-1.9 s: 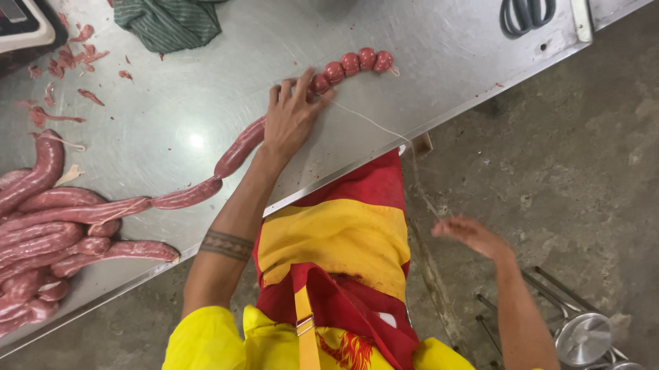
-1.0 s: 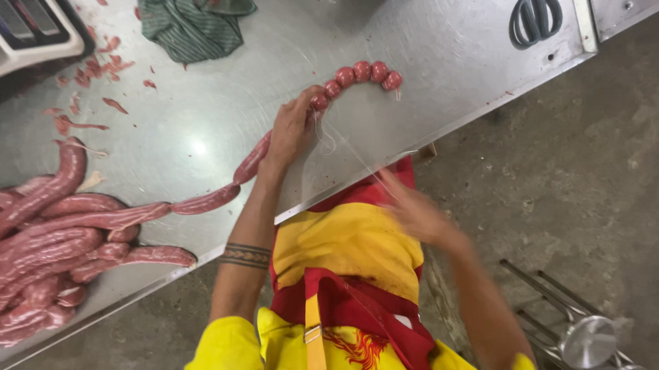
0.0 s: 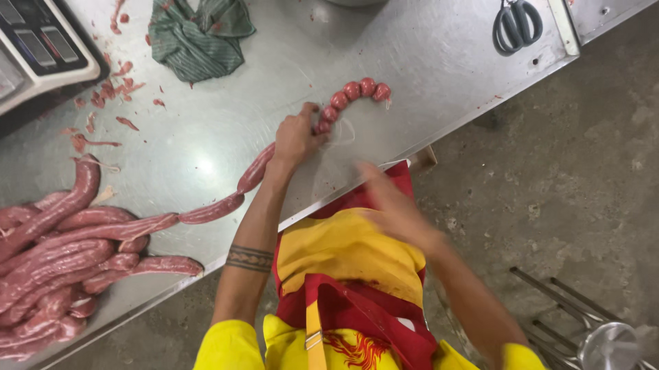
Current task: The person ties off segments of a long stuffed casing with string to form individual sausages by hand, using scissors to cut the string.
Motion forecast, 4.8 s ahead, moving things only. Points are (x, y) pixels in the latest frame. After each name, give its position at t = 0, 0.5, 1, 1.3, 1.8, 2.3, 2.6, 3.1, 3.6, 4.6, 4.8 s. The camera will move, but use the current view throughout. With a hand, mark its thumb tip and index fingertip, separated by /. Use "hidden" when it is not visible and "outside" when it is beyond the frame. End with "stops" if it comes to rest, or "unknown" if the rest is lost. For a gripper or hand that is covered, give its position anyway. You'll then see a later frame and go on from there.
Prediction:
long stuffed sausage casing: (254, 171) (250, 166) (258, 172) (252, 172) (255, 179) (218, 182) (204, 144) (246, 148) (232, 163) (250, 145) (242, 158)
chain of tied sausage links: (352, 90) (349, 84) (352, 100) (343, 96) (333, 88) (316, 91) (327, 67) (391, 44) (383, 65) (367, 61) (367, 61)
white string: (348, 134) (366, 170) (325, 165) (394, 199) (350, 147) stops
left hand: (325, 124)/(309, 104) (328, 136)/(319, 113) (319, 120)/(310, 120) (322, 132)/(310, 114) (222, 182)/(207, 166) (73, 283)/(112, 256) (88, 283)/(65, 258) (223, 163)/(183, 147) (190, 201)/(172, 194) (226, 186)/(229, 175) (241, 186)/(233, 177)
right hand: (374, 221)/(372, 186) (501, 228)/(506, 217) (338, 200)/(333, 181) (469, 286)/(467, 269) (544, 218)/(543, 212) (338, 89)/(341, 69) (365, 55)/(366, 43) (351, 87)/(343, 52) (323, 96)/(314, 70) (226, 191)/(206, 163) (255, 133)/(237, 101)

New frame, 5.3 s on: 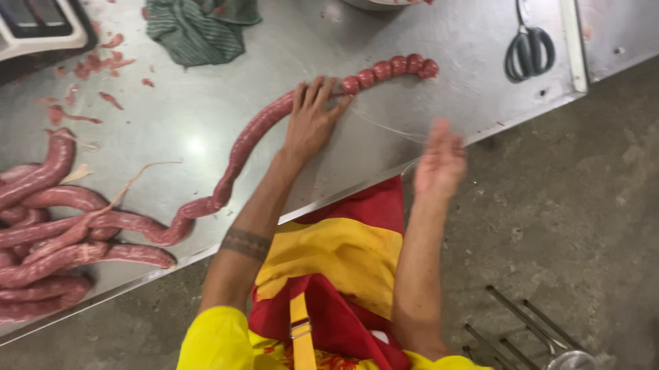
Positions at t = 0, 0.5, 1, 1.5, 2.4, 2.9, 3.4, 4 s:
long stuffed sausage casing: (249, 139) (244, 142) (249, 151) (247, 137) (236, 170) (193, 218) (207, 205) (195, 218)
chain of tied sausage links: (389, 68) (389, 68) (387, 62) (373, 65) (348, 84) (344, 89) (332, 88) (329, 105)
white string: (391, 129) (440, 158) (403, 139) (406, 200) (382, 204) (359, 135) (329, 188) (374, 142)
left hand: (333, 116)/(345, 100) (331, 105)/(340, 85) (317, 94)/(312, 71) (311, 112)/(326, 106) (287, 104)/(287, 88) (274, 134)/(267, 94) (263, 119)/(257, 107) (264, 153)/(249, 116)
right hand: (398, 166)/(404, 156) (591, 269)/(597, 256) (325, 141)/(326, 109) (499, 300)/(502, 289) (482, 316)/(469, 298) (553, 171)/(557, 158) (393, 252)/(386, 225) (534, 156)/(548, 143)

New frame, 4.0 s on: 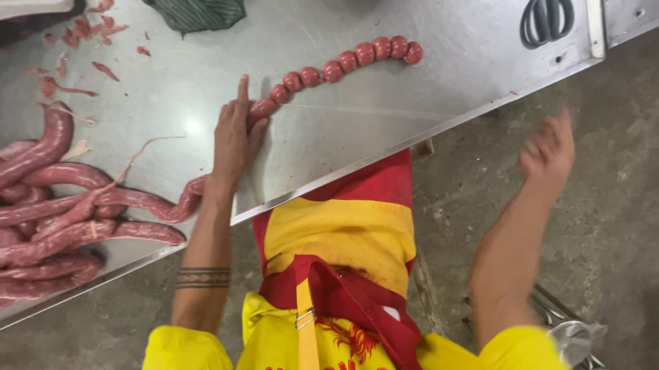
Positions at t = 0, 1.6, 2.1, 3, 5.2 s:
long stuffed sausage casing: (196, 187) (200, 181) (177, 202) (188, 181) (178, 206)
chain of tied sausage links: (340, 66) (325, 71) (331, 68) (318, 61) (319, 79)
white string: (381, 115) (331, 171) (404, 149) (366, 209) (380, 108)
left hand: (267, 121)/(251, 80) (247, 116)/(237, 108) (254, 144)/(251, 112) (246, 117)/(257, 104) (241, 154)/(222, 115)
right hand: (547, 132)/(562, 120) (408, 238)/(398, 212) (543, 204)/(562, 190) (520, 283)/(507, 271) (421, 80)/(435, 56)

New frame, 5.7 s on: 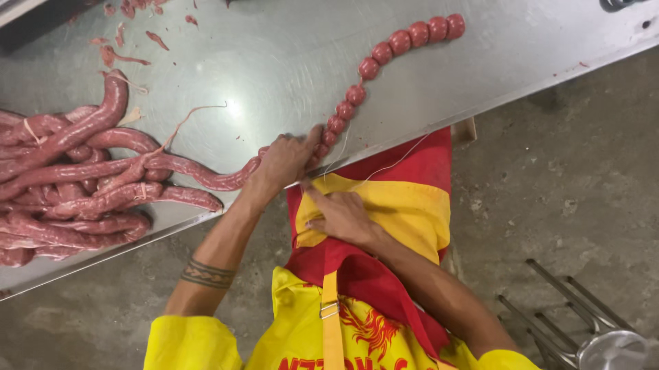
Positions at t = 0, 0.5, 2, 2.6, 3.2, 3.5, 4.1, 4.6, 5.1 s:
long stuffed sausage casing: (235, 180) (219, 187) (215, 169) (213, 172) (234, 178) (234, 178) (291, 203) (327, 185) (318, 61)
chain of tied sausage links: (366, 74) (337, 52) (350, 67) (337, 71) (348, 74) (387, 57) hidden hidden hidden
white string: (381, 170) (417, 187) (437, 117) stops
dark-handled scissors: (623, 4) (623, 4) outside (298, 179) (557, 37) hidden hidden hidden outside
left hand: (309, 169)/(316, 124) (289, 119)/(286, 93) (273, 168)/(262, 150) (263, 185)/(266, 165) (292, 132)/(257, 102) (335, 75)/(324, 51) (201, 189)/(173, 156) (343, 183)/(314, 191) outside
right hand: (312, 225)/(305, 178) (548, 256)/(534, 245) outside (338, 180)/(333, 205) (551, 65)/(573, 64) (559, 36)/(572, 29) (325, 150)/(296, 148) (382, 162)/(378, 150) (599, 55)/(594, 18)

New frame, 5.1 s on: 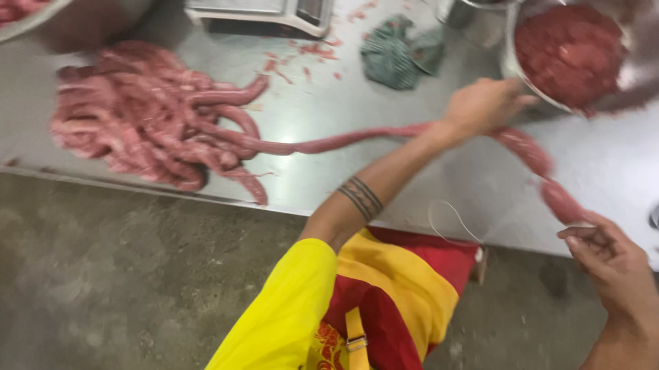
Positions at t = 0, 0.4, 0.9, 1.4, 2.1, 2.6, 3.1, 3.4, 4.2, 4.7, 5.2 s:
long stuffed sausage casing: (386, 133) (364, 130) (365, 130) (410, 122) (400, 150) (392, 150) (397, 151) (398, 154) (392, 163) (390, 160) (379, 183)
white string: (448, 209) (448, 209) (448, 209) (462, 232) (480, 264) (466, 217) (491, 214) (483, 209) (480, 220) (546, 230) (546, 230)
left hand: (534, 101)/(518, 92) (414, 141)/(405, 130) (399, 178)/(417, 135) (462, 183)/(474, 166) (466, 253)/(470, 254) (449, 204)/(439, 201) (418, 187)/(415, 192) (416, 190)/(413, 182) (440, 206)/(436, 208) (325, 161)/(323, 152) (258, 111)/(254, 123)
right hand: (576, 243)/(580, 218) (524, 245)/(530, 236) (448, 211)/(465, 182) (446, 202)/(475, 159) (473, 308)/(461, 304) (442, 248)/(434, 243) (492, 265)/(484, 261) (460, 274)/(449, 272) (486, 265)/(485, 263) (434, 197)/(473, 195) (487, 203)/(488, 189)

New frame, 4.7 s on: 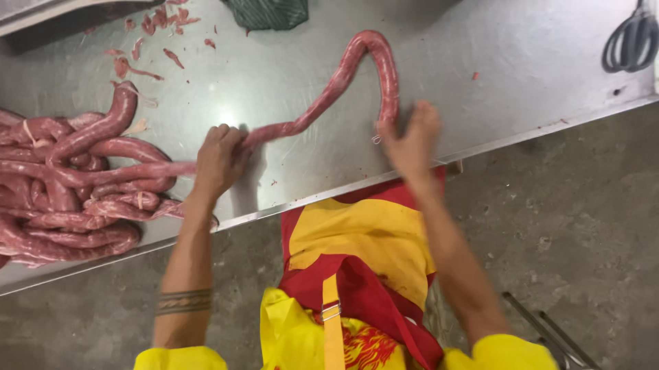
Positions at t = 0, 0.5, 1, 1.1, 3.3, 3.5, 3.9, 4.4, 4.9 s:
long stuffed sausage casing: (314, 111) (309, 151) (294, 87) (297, 87) (390, 128) (400, 115) (392, 127) (302, 120) (331, 112)
left hand: (247, 146)/(241, 136) (119, 144)/(128, 157) (352, 119)/(346, 73) (404, 120)/(418, 73) (316, 128)/(307, 128) (322, 139)/(311, 140) (248, 153)/(246, 158) (290, 161)/(279, 146) (283, 162)/(283, 149)
right hand: (383, 124)/(423, 103) (440, 107)/(436, 90) (441, 101)/(448, 99) (442, 107)/(447, 110) unknown

